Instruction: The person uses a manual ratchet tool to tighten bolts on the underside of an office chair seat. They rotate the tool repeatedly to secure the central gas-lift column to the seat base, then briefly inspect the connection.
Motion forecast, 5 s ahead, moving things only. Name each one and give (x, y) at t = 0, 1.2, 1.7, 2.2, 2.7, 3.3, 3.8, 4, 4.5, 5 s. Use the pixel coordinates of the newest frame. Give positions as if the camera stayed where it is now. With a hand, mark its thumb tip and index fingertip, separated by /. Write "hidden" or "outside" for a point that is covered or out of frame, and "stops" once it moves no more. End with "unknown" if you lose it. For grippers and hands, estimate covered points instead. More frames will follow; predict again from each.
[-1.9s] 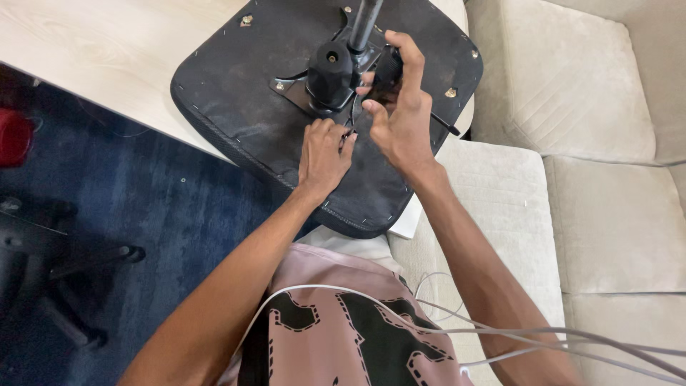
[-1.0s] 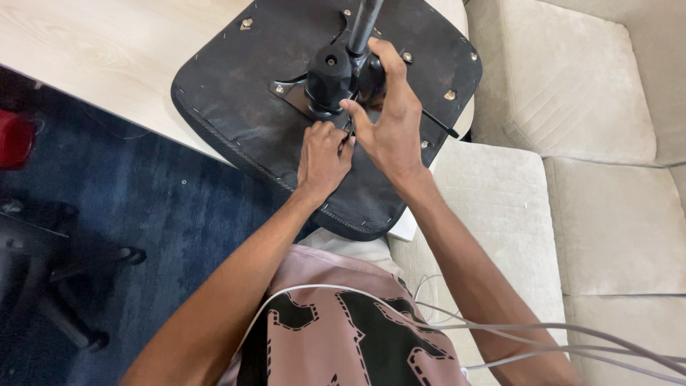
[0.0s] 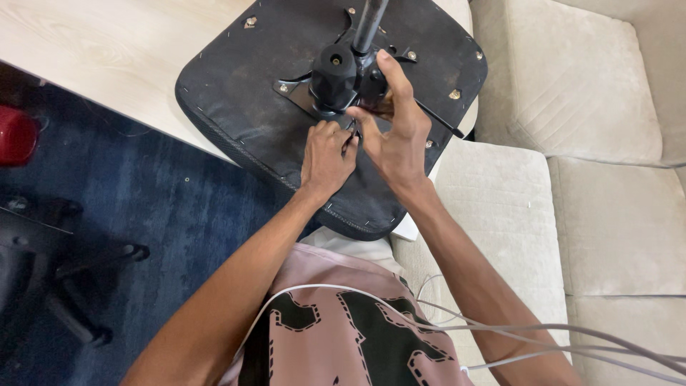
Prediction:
right hand: (349, 110)/(385, 57) (348, 110)/(399, 53) (347, 114)/(393, 53) (354, 108)/(392, 54) (360, 109)/(392, 57) (365, 110)/(400, 55) (368, 113)/(403, 58) (364, 112)/(399, 51) (360, 106)/(401, 51) (361, 107)/(396, 48)

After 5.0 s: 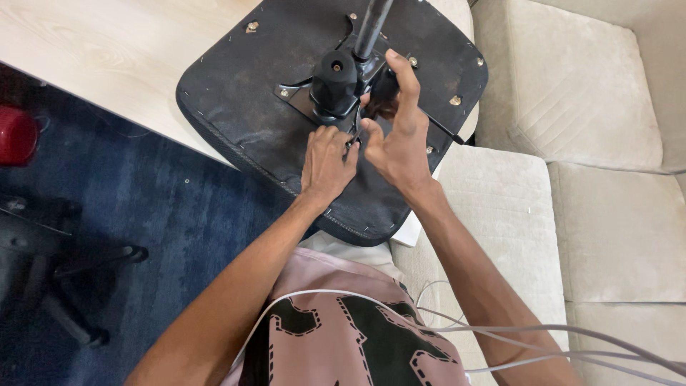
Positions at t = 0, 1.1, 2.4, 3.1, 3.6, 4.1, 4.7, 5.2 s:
black-handled ratchet screwdriver: (382, 91) (384, 90) (378, 89) (385, 93) (387, 92) (378, 89) (362, 90) (375, 97)
right hand: (361, 115)/(396, 58) (356, 114)/(397, 50) (352, 108)/(390, 55) (363, 113)/(401, 62) (373, 113)/(406, 58) (342, 118)/(390, 49) (357, 115)/(367, 55) (368, 121)/(386, 67)

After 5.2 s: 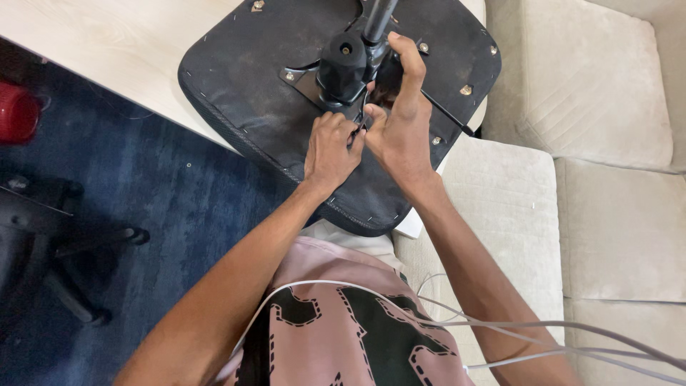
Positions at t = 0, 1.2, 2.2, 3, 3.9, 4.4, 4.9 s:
black office chair seat: (340, 87) (342, 89) (344, 79) (350, 74) (351, 89) (357, 82) (357, 82)
black-handled ratchet screwdriver: (386, 81) (471, 136) (462, 140) (478, 113) (441, 88) (381, 68) (368, 63)
left hand: (363, 133)/(354, 135) (253, 77)/(196, 44) (242, 82)/(197, 95) (274, 132)/(246, 158) (281, 146)/(222, 159) (331, 117)/(332, 111) (334, 120)/(330, 110)
right hand: (377, 107)/(399, 48) (454, 146)/(460, 150) (439, 145)/(446, 155) (465, 122)/(478, 126) (415, 97)/(434, 79) (364, 77)/(397, 28) (347, 72)/(373, 20)

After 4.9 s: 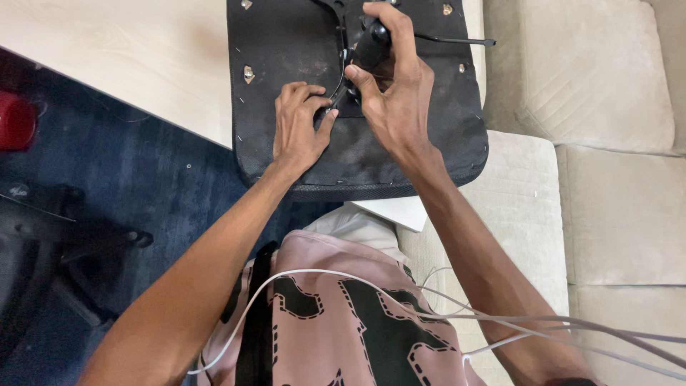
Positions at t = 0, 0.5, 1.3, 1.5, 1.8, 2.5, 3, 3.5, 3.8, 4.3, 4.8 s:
black-handled ratchet screwdriver: (367, 56) (365, 40) (360, 60) (358, 62) (351, 74) (352, 64) (353, 74) (353, 82) (354, 81) (348, 73) (357, 71)
right hand: (345, 66)/(369, 12) (343, 49)/outside (349, 30)/(354, 9) (345, 41)/(355, 28) (345, 35)/(360, 14) (352, 68)/(346, 52) (354, 53)/(367, 55) (345, 52)/(390, 57) (355, 62)/(385, 62) (349, 68)/(355, 43) (357, 72)/(362, 58)

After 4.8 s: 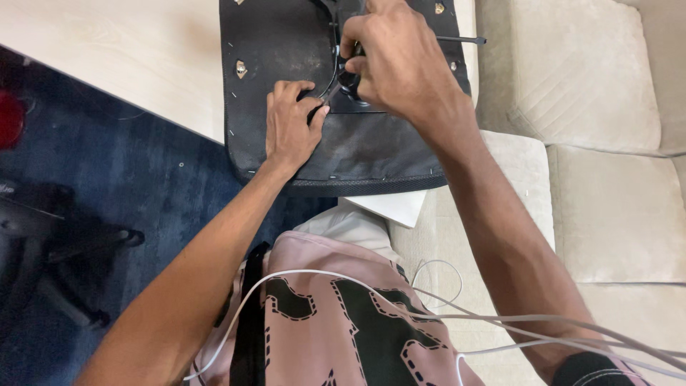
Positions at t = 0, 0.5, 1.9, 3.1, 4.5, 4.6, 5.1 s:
black-handled ratchet screwdriver: (349, 64) (351, 80) (345, 58) (345, 61) (347, 63) (345, 66) (348, 75)
right hand: (349, 65)/(354, 51) (349, 47)/(371, 53) (337, 68)/(346, 42) (354, 76)/(348, 55) (347, 76)/(352, 58) (355, 76)/(349, 60) (347, 53)/(382, 51)

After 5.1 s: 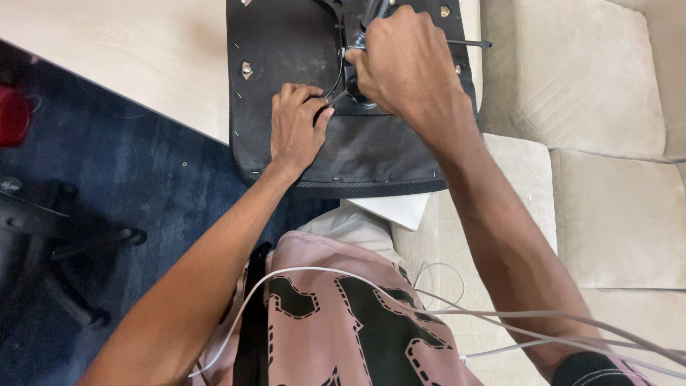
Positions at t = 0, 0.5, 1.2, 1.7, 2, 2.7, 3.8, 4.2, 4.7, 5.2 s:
black-handled ratchet screwdriver: (353, 77) (359, 60) (346, 69) (351, 79) (358, 67) (354, 70) (349, 72) (354, 69) (350, 68) (360, 68)
right hand: (352, 55)/(387, 54) (350, 81)/(350, 60) (352, 81)/(352, 65) (366, 55)/(386, 57) (365, 83)/(362, 51) (360, 76)/(369, 61) (369, 85)/(359, 66) (358, 79)/(364, 59) (344, 76)/(357, 44) (377, 82)/(363, 57)

